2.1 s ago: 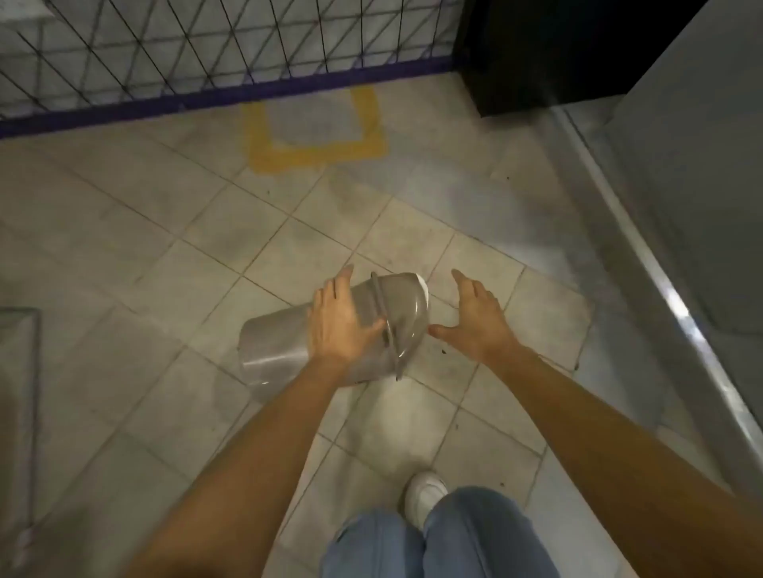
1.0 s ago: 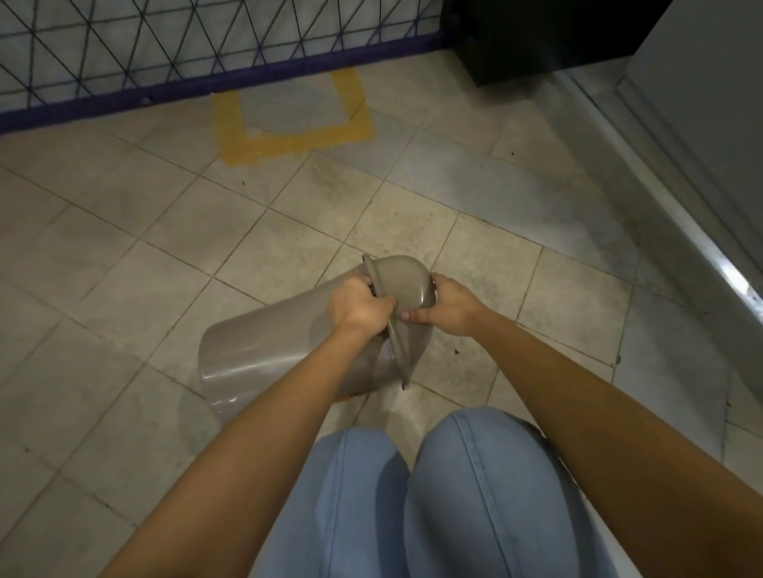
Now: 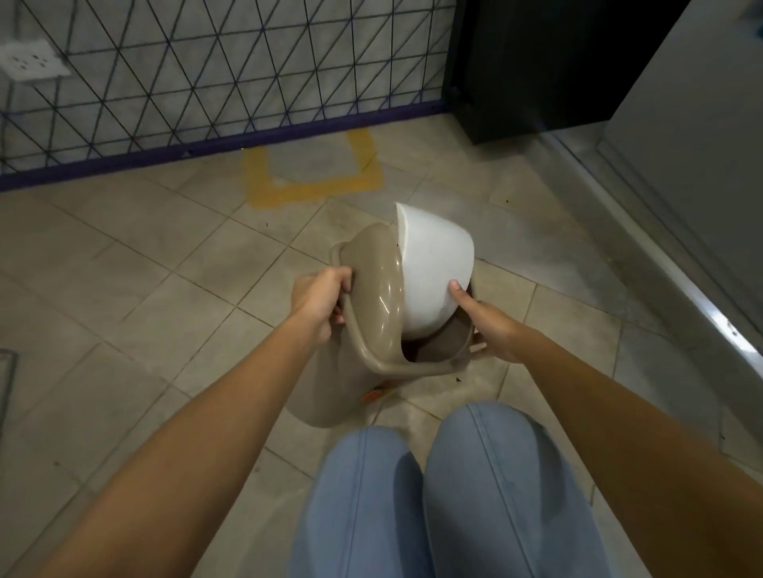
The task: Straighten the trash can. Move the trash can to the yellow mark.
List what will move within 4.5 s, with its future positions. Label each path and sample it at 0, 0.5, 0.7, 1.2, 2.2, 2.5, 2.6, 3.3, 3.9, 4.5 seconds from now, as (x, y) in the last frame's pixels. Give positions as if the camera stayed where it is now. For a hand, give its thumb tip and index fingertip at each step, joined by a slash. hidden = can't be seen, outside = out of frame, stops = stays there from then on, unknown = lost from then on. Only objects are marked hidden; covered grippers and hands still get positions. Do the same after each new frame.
beige trash can with white swing lid: (379, 316) (397, 313) (402, 310) (400, 311) (392, 293) (387, 271) (384, 263) (367, 229) (355, 205) (342, 192)
left hand: (350, 293)/(344, 287) (335, 298)/(331, 291) (327, 301)/(327, 294) (323, 305)/(327, 296) (376, 351)/(334, 278) (376, 326)/(332, 262) (371, 314)/(323, 260) (356, 277)/(307, 234) (342, 250)/(301, 198) (330, 248)/(329, 236)
right hand: (451, 275)/(455, 302) (457, 286)/(456, 303) (453, 296)/(458, 307) (438, 348)/(462, 278) (431, 347)/(448, 267) (422, 320)/(439, 255) (418, 311)/(436, 245) (403, 273)/(416, 209) (392, 247)/(412, 181) (385, 231)/(382, 219)

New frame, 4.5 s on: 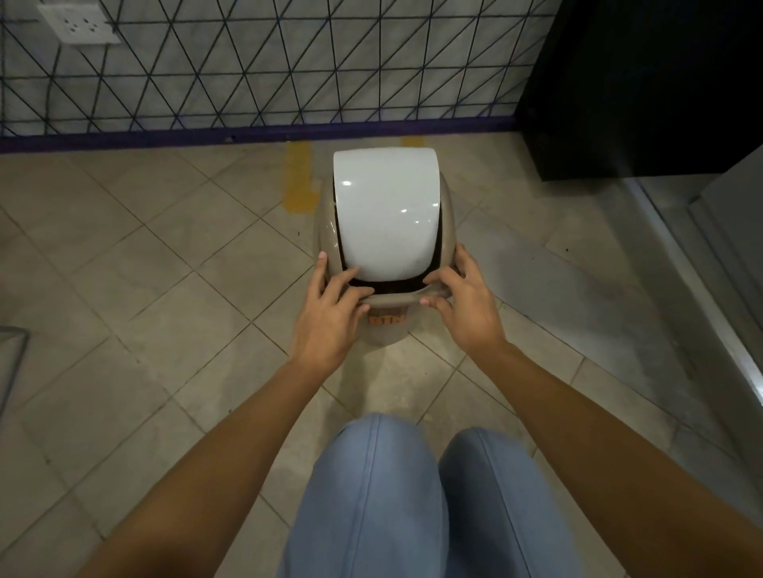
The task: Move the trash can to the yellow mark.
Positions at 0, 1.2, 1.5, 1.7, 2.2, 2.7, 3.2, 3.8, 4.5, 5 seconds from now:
beige trash can with white swing lid: (385, 244) (375, 176) (375, 167) (377, 158) (372, 142) (369, 142) (366, 135) (362, 118) (359, 102) (359, 94)
left hand: (360, 306)/(361, 292) (355, 228)/(355, 216) (359, 217)/(359, 183) (363, 207)/(334, 154) (356, 182)/(317, 145) (350, 177)/(314, 141) (344, 169)/(308, 137) (340, 147)/(306, 118) (336, 129)/(309, 100) (338, 123)/(310, 78)
right hand: (427, 298)/(426, 284) (407, 219)/(412, 209) (406, 208)/(411, 198) (405, 201)/(417, 158) (401, 183)/(426, 137) (399, 182)/(421, 138) (396, 175)/(414, 131) (389, 157)/(412, 114) (383, 136)/(407, 94) (379, 132)/(409, 72)

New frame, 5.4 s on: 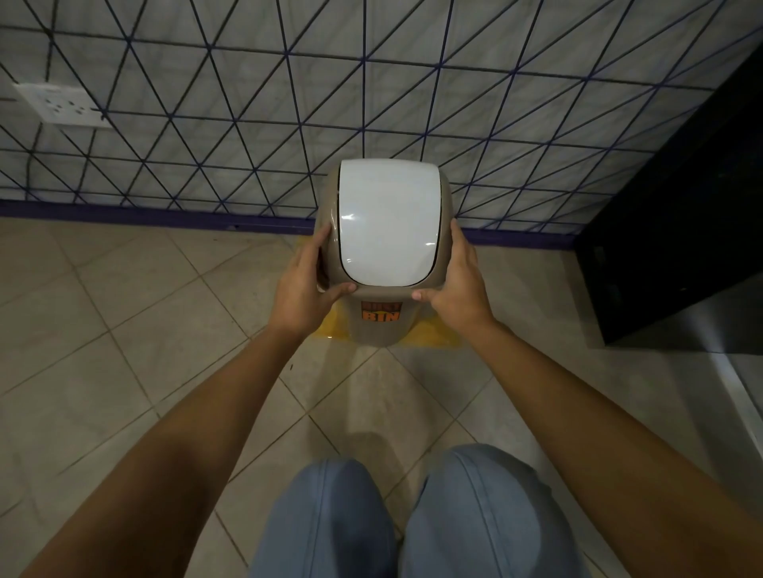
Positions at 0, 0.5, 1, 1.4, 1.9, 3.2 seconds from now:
beige trash can with white swing lid: (385, 248) (386, 226) (388, 205) (386, 199) stops
left hand: (353, 286)/(323, 221) (353, 262)/(327, 199) (357, 243)/(331, 183) (361, 237)/(334, 181) (358, 233)/(337, 177) (363, 221)/(322, 184)
right hand: (408, 294)/(455, 219) (408, 270)/(451, 199) (410, 253)/(449, 184) (395, 243)/(445, 173) (394, 233)/(443, 165) (394, 234)/(437, 188)

